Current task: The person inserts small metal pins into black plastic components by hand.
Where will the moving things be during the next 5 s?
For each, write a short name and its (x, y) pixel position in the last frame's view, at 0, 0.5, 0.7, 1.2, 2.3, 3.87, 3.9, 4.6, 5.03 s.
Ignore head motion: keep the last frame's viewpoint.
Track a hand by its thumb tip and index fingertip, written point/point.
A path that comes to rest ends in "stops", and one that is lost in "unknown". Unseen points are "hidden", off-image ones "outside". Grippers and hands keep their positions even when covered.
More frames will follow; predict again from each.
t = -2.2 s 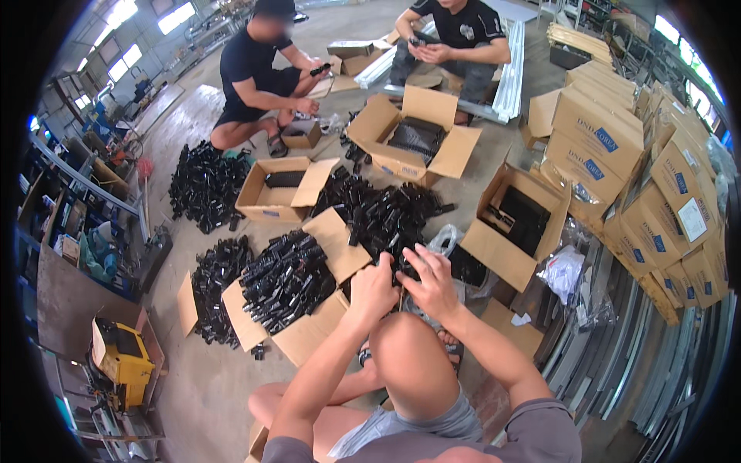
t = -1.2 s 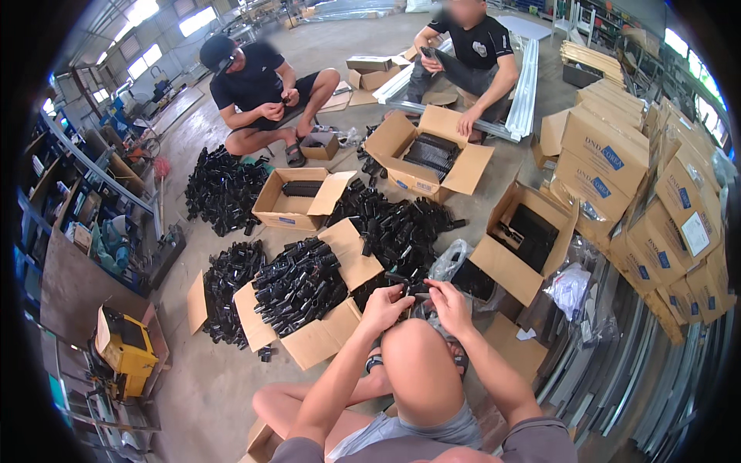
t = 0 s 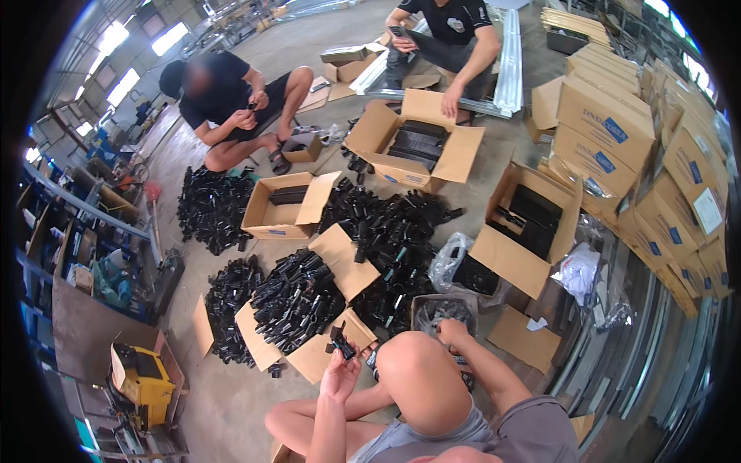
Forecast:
black plastic joint component: (340, 343) (335, 346) (338, 351) (342, 319) (331, 324) (330, 324) (330, 323) (332, 321) (341, 320)
left hand: (338, 350)/(344, 337) (331, 354)/(335, 340) (335, 359)/(341, 346) (341, 330)/(346, 317) (348, 339)/(331, 316) (348, 338)/(328, 317) (349, 338)/(330, 317) (349, 338)/(329, 316) (356, 337)/(340, 316)
right hand: (441, 330)/(442, 327) (438, 310)/(436, 304) (445, 314)/(444, 307) (413, 290)/(412, 281) (345, 328)/(342, 320) (345, 330)/(343, 325) (345, 330)/(343, 325) (341, 331)/(343, 321) (349, 327)/(351, 320)

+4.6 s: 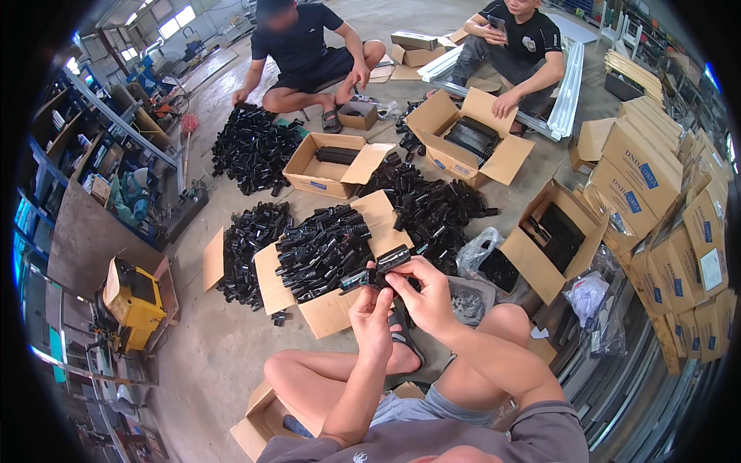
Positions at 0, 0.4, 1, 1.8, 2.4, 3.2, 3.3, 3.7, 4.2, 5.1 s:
black plastic joint component: (376, 270) (384, 271) (379, 277) (387, 279) (382, 277) (380, 279) (379, 280) (381, 278) (382, 275) (376, 293)
left hand: (386, 291)/(370, 267) (392, 291)/(381, 269) (391, 294)/(378, 271) (380, 289)/(390, 271) (370, 286)/(383, 271) (373, 293)/(374, 271) (372, 295)/(373, 272) (379, 296)/(376, 271) (364, 280)/(371, 257) (372, 286)/(371, 278)
right hand: (387, 278)/(391, 270) (394, 277)/(397, 271) (398, 273)/(401, 253) (394, 280)/(407, 262) (396, 283)/(396, 273) (390, 280)/(393, 276) (390, 280)/(393, 277) (392, 278)/(397, 276) (397, 276)/(407, 259) (541, 235)/(541, 232)

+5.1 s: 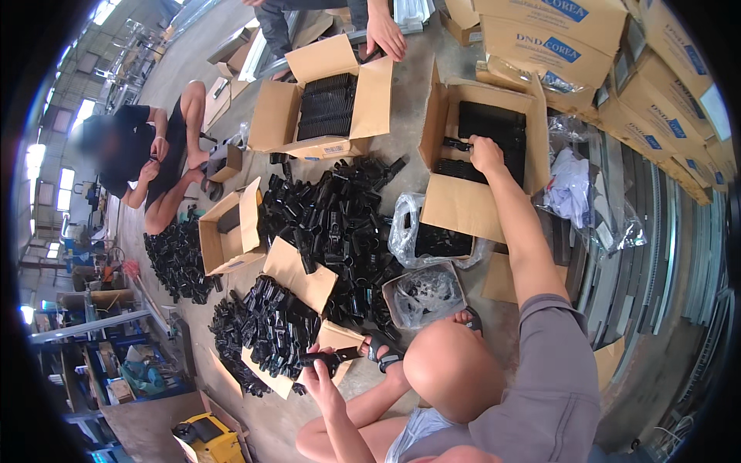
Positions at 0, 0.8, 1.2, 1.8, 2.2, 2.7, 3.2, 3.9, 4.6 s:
black plastic joint component: (329, 359) (343, 332) (318, 345) (297, 402) (305, 394) (316, 395) (314, 404) (307, 378) (306, 408)
black plastic joint half: (460, 145) (462, 183) (355, 286) (304, 412) (311, 404) (314, 406) (313, 411) (306, 392) (305, 420)
small metal pin: hidden hidden hidden hidden hidden hidden hidden (320, 330) (292, 413)
left hand: (319, 359)/(316, 346) (347, 329)/(341, 312) (334, 346)/(323, 325) (308, 412)/(289, 386) (313, 401)/(298, 377) (310, 396)/(298, 385) (312, 409)/(303, 400) (303, 386)/(290, 368) (318, 403)/(304, 384)
right hand: (475, 147)/(473, 142) (457, 210)/(456, 196) (371, 306)/(379, 293) (319, 412)/(325, 389) (325, 406)/(330, 384) (447, 226)/(446, 230) (417, 221)/(428, 218) (328, 333)/(322, 320) (305, 414)/(300, 412)

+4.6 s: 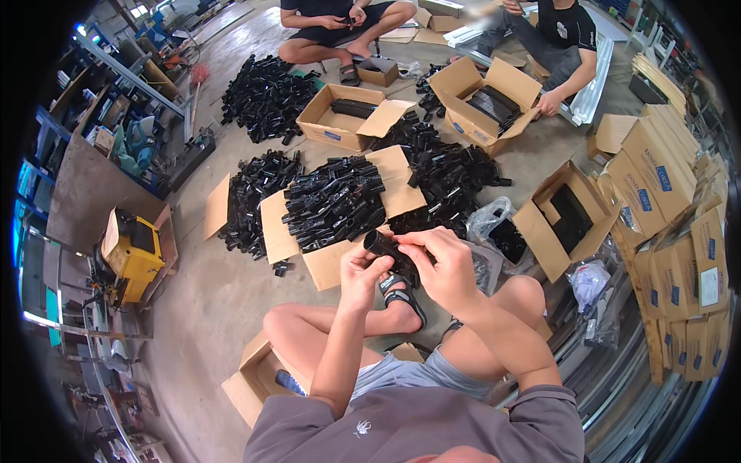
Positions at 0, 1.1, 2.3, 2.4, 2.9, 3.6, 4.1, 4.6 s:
black plastic joint component: (389, 250) (412, 259) (394, 288) (392, 290) (385, 283) (413, 224) (408, 229) (410, 229)
black plastic joint half: (394, 253) (411, 262) (395, 293) (393, 294) (387, 287) (419, 232) stops
left hand: (391, 258)/(388, 236) (425, 276)/(403, 230) (382, 276)/(399, 275) (380, 278)/(396, 277) (382, 268)/(398, 268) (397, 230)/(394, 217) (401, 240)/(392, 227) (403, 239)/(394, 226)
right hand: (406, 246)/(406, 240) (420, 243)/(427, 235) (487, 256)/(487, 257) (469, 270)/(470, 268) (456, 266)/(458, 266) (430, 230)/(430, 219) (421, 236)/(422, 229) (424, 232)/(425, 230)

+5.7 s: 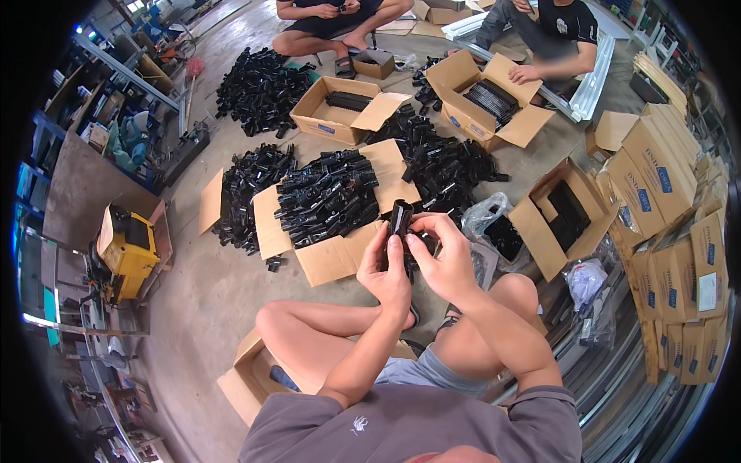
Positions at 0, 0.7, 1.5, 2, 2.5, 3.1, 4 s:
black plastic joint component: (401, 227) (397, 228) (385, 222) (415, 248) (422, 247) (422, 245) (370, 255)
black plastic joint half: (405, 233) (401, 234) (411, 244) (417, 250) (424, 250) (423, 247) (372, 257)
left hand: (393, 238)/(383, 223) (390, 240)/(381, 227) (386, 236)/(385, 219) (419, 279)/(426, 264) (424, 278)/(425, 263) (430, 277)/(428, 261) (356, 273)/(358, 252)
right hand: (411, 238)/(416, 229) (408, 239)/(413, 232) (400, 227)/(408, 231) (423, 227)/(439, 232) (423, 231)/(446, 235) (433, 222)/(448, 229) (521, 231)/(516, 235)

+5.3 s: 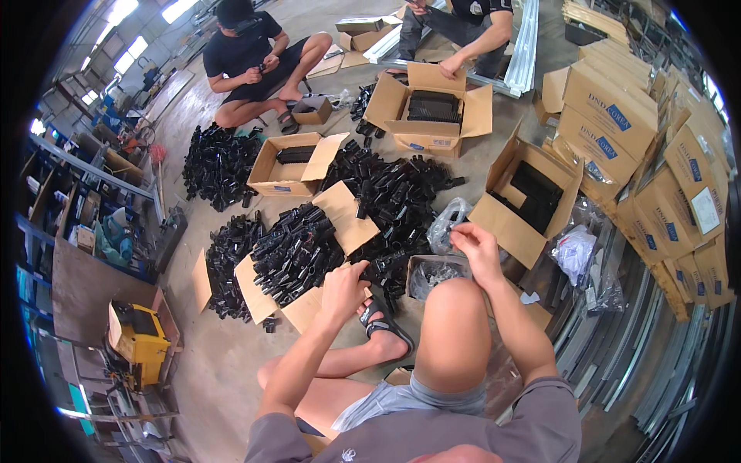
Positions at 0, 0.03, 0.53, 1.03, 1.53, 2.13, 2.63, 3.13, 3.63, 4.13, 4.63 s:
black plastic joint component: (362, 281) (363, 280) (326, 267) (331, 270) (332, 265) (333, 268) (335, 269) (337, 269) (337, 269) (337, 270) (348, 249)
black plastic joint half: hidden hidden (328, 267) hidden hidden hidden hidden hidden hidden hidden (351, 252)
small metal pin: (450, 231) (447, 226) (321, 253) (325, 262) (328, 257) hidden hidden hidden hidden hidden hidden
left hand: (368, 283)/(368, 265) (367, 282)/(368, 264) (325, 277)/(307, 236) (332, 280)/(317, 237) (336, 276)/(320, 237) (339, 277)/(325, 243) (340, 278)/(326, 250) (342, 278)/(328, 252) (343, 279)/(331, 254) (345, 278)/(332, 255) (338, 275)/(326, 252)
right hand: (454, 233)/(454, 233) (451, 228)/(449, 227) (333, 256)/(323, 245) (338, 265)/(329, 261) (342, 264)/(336, 259) (340, 267)/(339, 262) (344, 266)/(342, 264) (346, 267)/(345, 264) (343, 266)/(345, 264) (346, 268)/(346, 265) (369, 210)/(374, 200)

